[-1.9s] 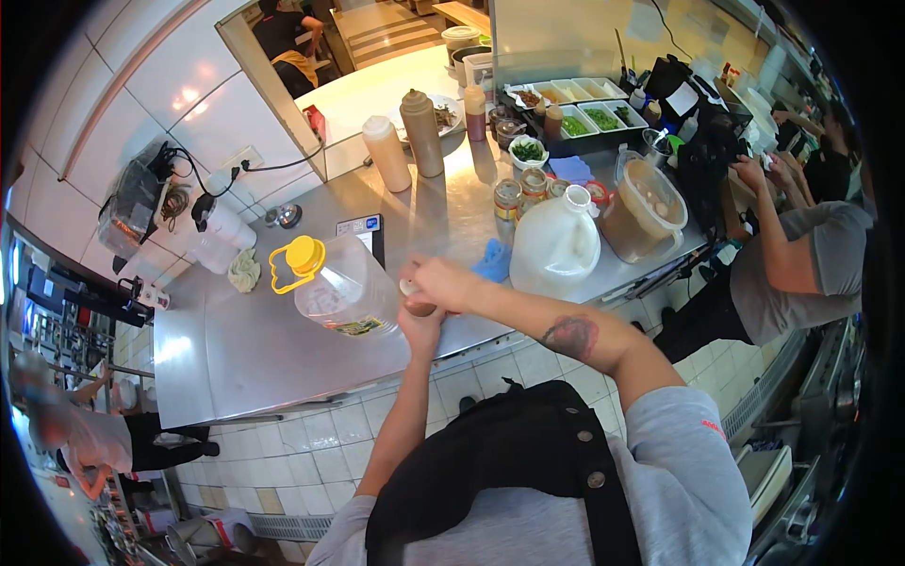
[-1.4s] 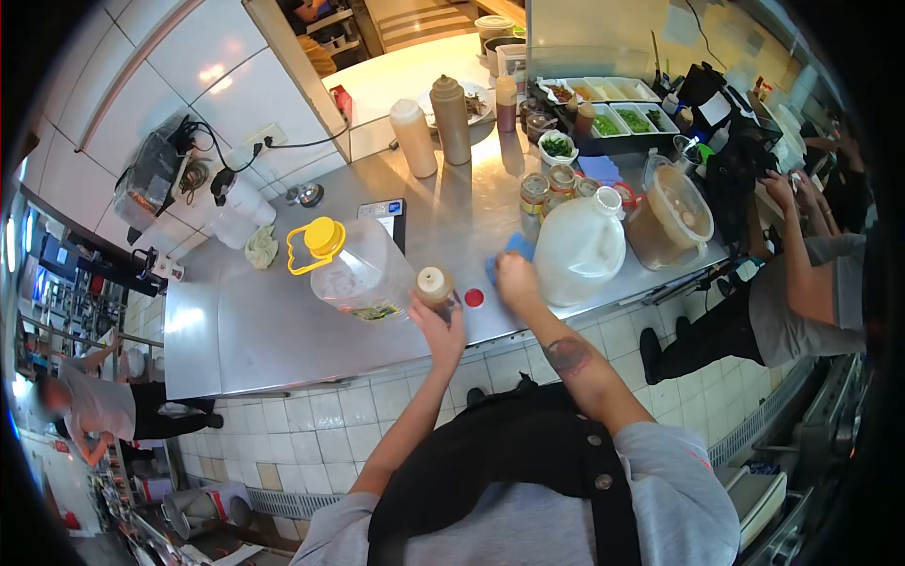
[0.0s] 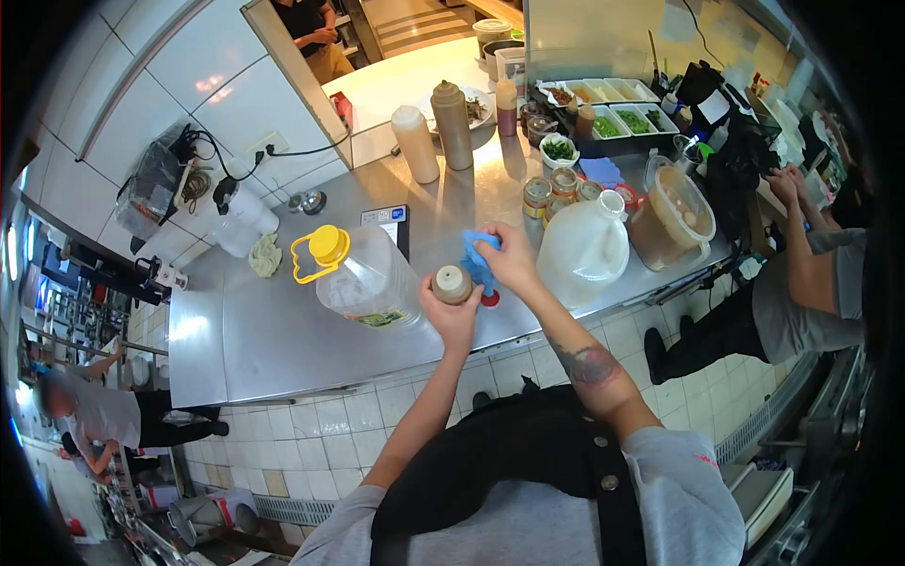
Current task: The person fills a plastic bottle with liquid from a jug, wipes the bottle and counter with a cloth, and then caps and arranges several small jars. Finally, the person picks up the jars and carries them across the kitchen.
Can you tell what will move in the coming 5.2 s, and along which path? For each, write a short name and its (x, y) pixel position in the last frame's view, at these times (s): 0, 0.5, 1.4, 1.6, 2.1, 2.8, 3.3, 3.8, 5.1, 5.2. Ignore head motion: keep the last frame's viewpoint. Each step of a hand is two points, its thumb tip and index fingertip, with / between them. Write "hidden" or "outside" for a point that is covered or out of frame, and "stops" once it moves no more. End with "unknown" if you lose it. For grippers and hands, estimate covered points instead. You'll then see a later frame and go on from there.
squeeze bottle of dark sauce: (452, 287) (453, 285) (466, 282) (464, 278) (466, 278) (455, 283) (451, 270) (473, 235) (373, 117) (380, 122)
blue cloth: (478, 259) (462, 279) (470, 248) (485, 262) (480, 255) (484, 256) (467, 241) (448, 250) (479, 267) (481, 269)
left hand: (477, 289)/(434, 270) (486, 290)/(436, 273) (494, 296)/(443, 265) (482, 292)/(437, 266) (488, 297)/(441, 260) (470, 284)/(422, 264) (459, 268)/(416, 248) (456, 232)/(419, 206) (374, 111)/(338, 125) (375, 114)/(342, 125)
right hand: (474, 250)/(477, 239) (456, 279)/(466, 267) (463, 244)/(465, 242) (478, 248)/(477, 244) (478, 245)/(480, 247) (489, 232)/(489, 224) (470, 241)/(467, 228) (458, 231)/(454, 239) (470, 275)/(469, 255) (471, 276)/(470, 254)

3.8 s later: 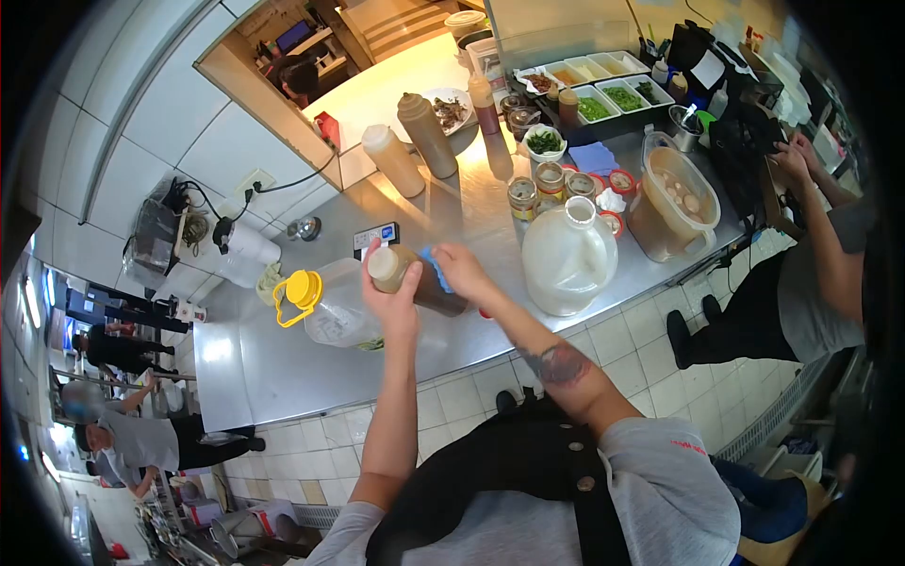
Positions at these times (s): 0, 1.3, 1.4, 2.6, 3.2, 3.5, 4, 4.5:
squeeze bottle of dark sauce: (414, 279) (335, 167) (347, 169) hidden (330, 155) stops
blue cloth: (434, 267) (476, 264) (476, 263) (469, 267) (456, 266) (467, 268) stops
tall brown squeeze bottle: (427, 137) (427, 137) (427, 137) (427, 137) (427, 137) (429, 135) (422, 159) (371, 164)
left hand: (417, 264)/(380, 241) (342, 137)/(311, 157) (346, 139)/(316, 155) (392, 83)/(390, 93) (323, 142)/(331, 114) (341, 184)/(329, 145) (336, 221)/(331, 186) (334, 219)/(330, 186)
right hand: (431, 255)/(430, 261) (461, 288)/(459, 268) (461, 290)/(458, 267) (460, 295)/(452, 260) (441, 271)/(450, 236) (422, 157)/(448, 116) (407, 188)/(418, 152) (369, 190)/(385, 153)

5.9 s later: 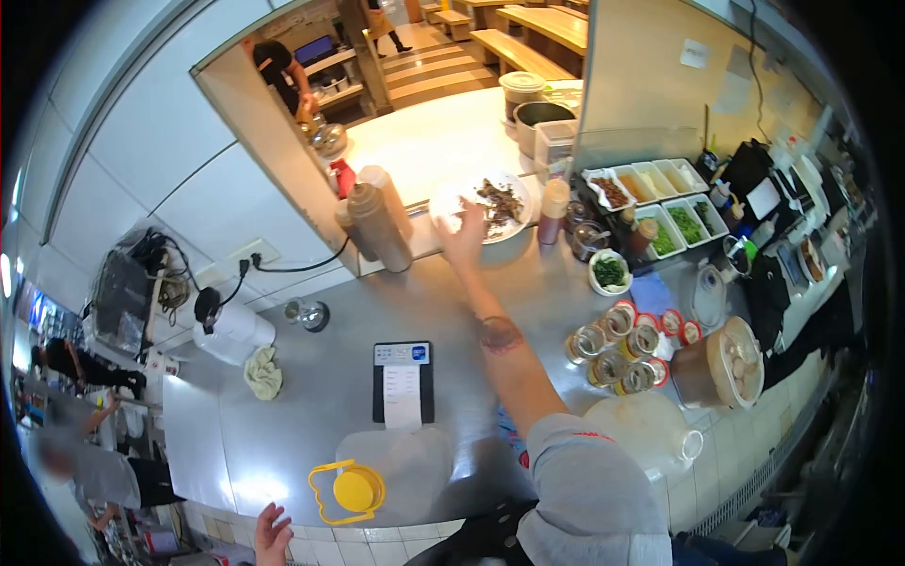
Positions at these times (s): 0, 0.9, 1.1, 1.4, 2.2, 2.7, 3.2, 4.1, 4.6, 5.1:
small squeeze bottle of red sauce: (553, 212) (429, 230) (409, 219) (417, 223) stops
white plastic jug: (643, 436) (643, 436) (643, 436) (643, 436) (643, 436) (667, 443) (701, 468) (671, 501) (674, 500) (712, 478)
small red jug cap: (525, 460) (525, 460) (525, 460) (525, 460) (525, 460) (525, 460) (530, 459) (679, 462) (680, 451) (664, 454)
left hand: (288, 530)/(271, 505) (288, 528)/(270, 504) (291, 527)/(270, 500) (237, 502)/(216, 477) outside (546, 533)/(540, 501) (539, 495)/(535, 467) (692, 488)/(693, 461) (691, 482)/(695, 455) (703, 474)/(706, 443)
right hand: (439, 225)/(465, 201) (420, 230)/(436, 188) (402, 222)/(419, 181) (421, 308)/(442, 277) (709, 487)/(734, 474) (725, 442)/(719, 433) (748, 452)/(745, 445) (694, 493)/(701, 485) (698, 492)/(705, 483) (687, 495)/(700, 485)

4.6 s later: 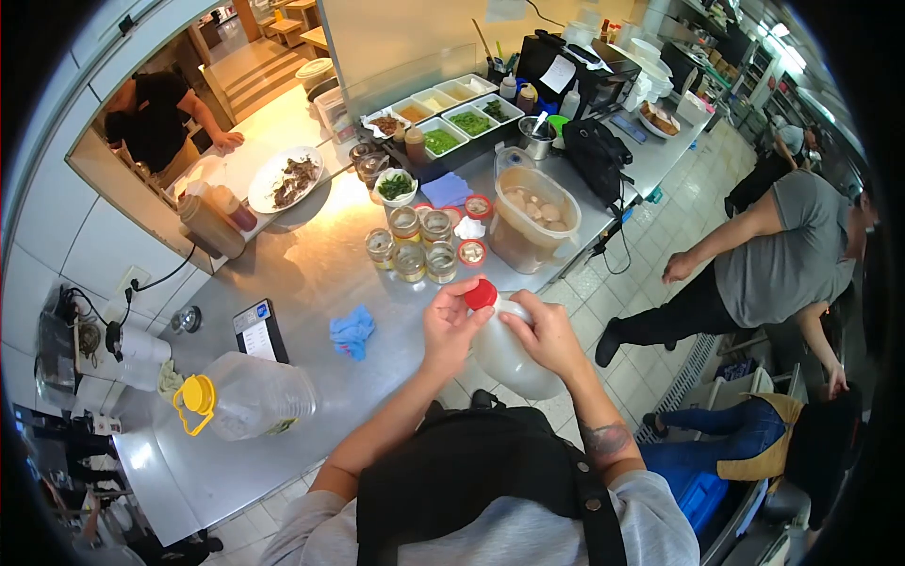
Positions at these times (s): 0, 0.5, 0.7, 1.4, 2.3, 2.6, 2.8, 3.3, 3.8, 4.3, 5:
blue cloth: (351, 333) (351, 333) (351, 333) (351, 333) (351, 333) (351, 333) (357, 327) (492, 337) (447, 339) (402, 364) (475, 327)
white plastic jug: (515, 351) (540, 311) (512, 313) (407, 296) (519, 276) (580, 328) (611, 335) (596, 333) (583, 327) (598, 323) (587, 320)
small red jug cap: (479, 294) (443, 296) (427, 290) (305, 280) (433, 237) (598, 256) (636, 273) (630, 267) (603, 262) (615, 261) (600, 258)
left hand: (490, 314)/(475, 284) (471, 290)/(461, 260) (455, 284)/(455, 258) (339, 265)/(332, 235) (472, 243)/(469, 188) (352, 303)/(340, 286) (368, 337)/(356, 319) (482, 339)/(486, 325) (459, 352)/(453, 328) (411, 375)/(412, 359) (478, 357)/(478, 354)
right hand: (502, 320)/(512, 310) (472, 320)/(487, 307) (457, 320)/(468, 304) (346, 311)/(346, 282) (476, 283)/(476, 254) (602, 282)/(606, 282) (635, 293)/(636, 303) (633, 286)/(629, 296) (610, 280)/(609, 291) (621, 280)/(619, 287) (606, 281)/(608, 288)

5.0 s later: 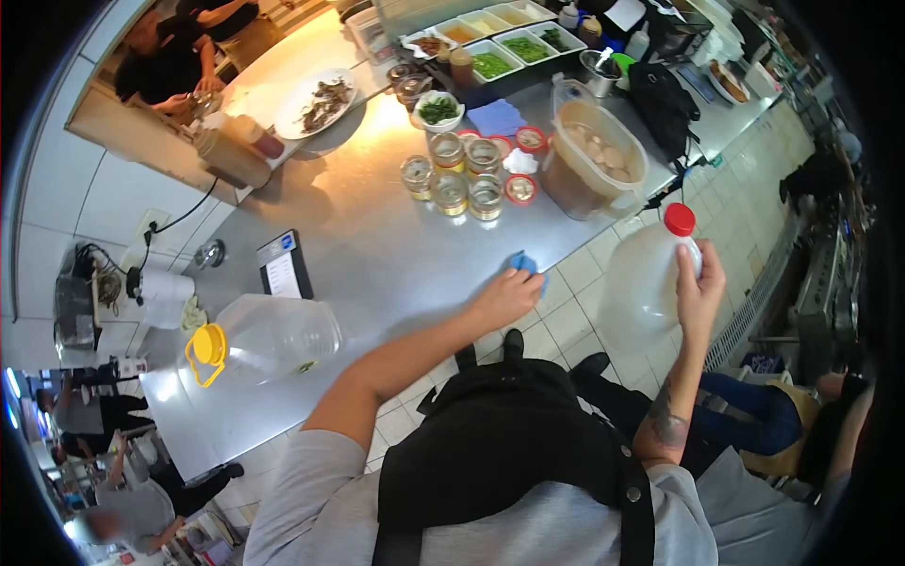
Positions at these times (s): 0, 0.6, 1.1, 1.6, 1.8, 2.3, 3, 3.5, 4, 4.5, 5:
blue cloth: (525, 269) (367, 281) (391, 299) (388, 299) (384, 306) stops
white plastic jug: (648, 283) (636, 303) (398, 233) (369, 229) stops
small red jug cap: (679, 219) (684, 254) (365, 179) (316, 194) stops
small glass jar: (485, 198) (485, 198) (485, 198) (485, 198) (485, 198) (487, 194) (474, 216) (473, 220) (474, 221) (475, 222) (484, 218)
red jar lid: (520, 187) (520, 187) (520, 187) (520, 187) (518, 187) (516, 209) hidden hidden hidden (513, 214) (501, 208)
crumpled white tissue: (520, 163) (520, 163) (520, 163) (520, 163) (520, 163) (520, 163) (480, 192) (474, 208) (475, 214) hidden hidden
left hand: (524, 304)/(525, 299) (407, 293)/(404, 286) (391, 306)/(383, 293) (412, 310)/(383, 292) (473, 286)/(439, 254) (507, 205)/(463, 186) (493, 229)/(459, 202) (491, 236)/(458, 208) (491, 235)/(459, 207) (483, 242)/(459, 209) (492, 237)/(481, 196)
right hand: (680, 247)/(681, 255) (679, 280)/(679, 286) (392, 211)/(401, 196) (514, 206)/(525, 190) (514, 207)/(524, 182) (523, 214)/(525, 185) (489, 192)/(489, 190) (490, 203)/(493, 202) (492, 204)/(487, 205) (518, 231)/(510, 193) (510, 231)/(493, 191)

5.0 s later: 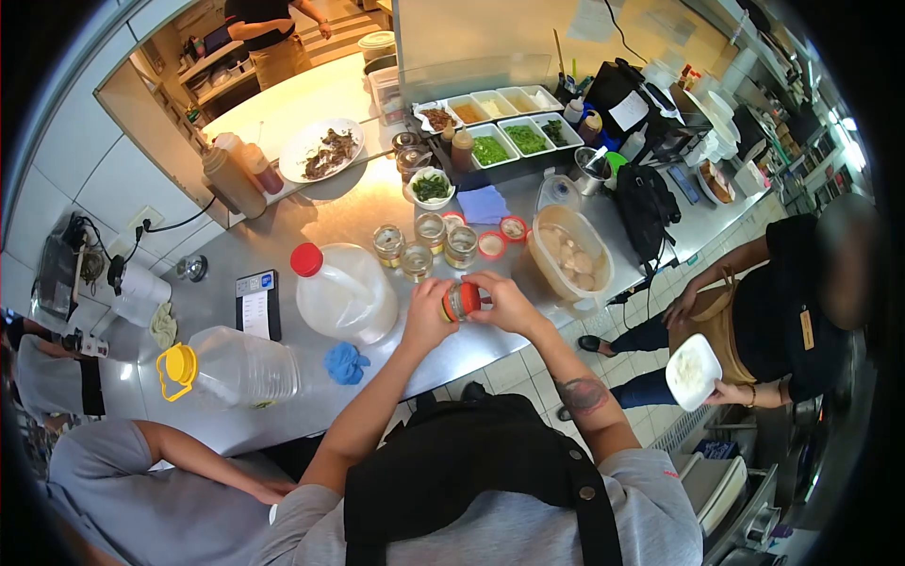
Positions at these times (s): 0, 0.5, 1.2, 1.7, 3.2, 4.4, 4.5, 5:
small glass jar: (451, 304) (459, 313) (448, 313) (440, 315) (375, 315) stops
red jar lid: (468, 297) (478, 311) (465, 306) (451, 304) (370, 301) stops
small glass jar: (461, 246) (461, 246) (461, 246) (461, 246) (446, 256) (447, 313) stops
red jar lid: (491, 245) (491, 245) (491, 245) (491, 245) (451, 243) (464, 303) (472, 306) (477, 290)
left hand: (455, 322)/(452, 283) (463, 334)/(461, 294) (456, 332)/(450, 294) (452, 329)/(440, 295) (407, 349)/(379, 325) (459, 336)/(454, 296) (459, 337)/(455, 299) (464, 335)/(460, 307)
right hand: (472, 321)/(463, 282) (473, 294)/(480, 303) (455, 304)/(467, 295) (439, 310)/(460, 295) (462, 259)/(449, 233) (467, 330)/(470, 293) (467, 329)/(473, 293) (465, 306)/(474, 290)

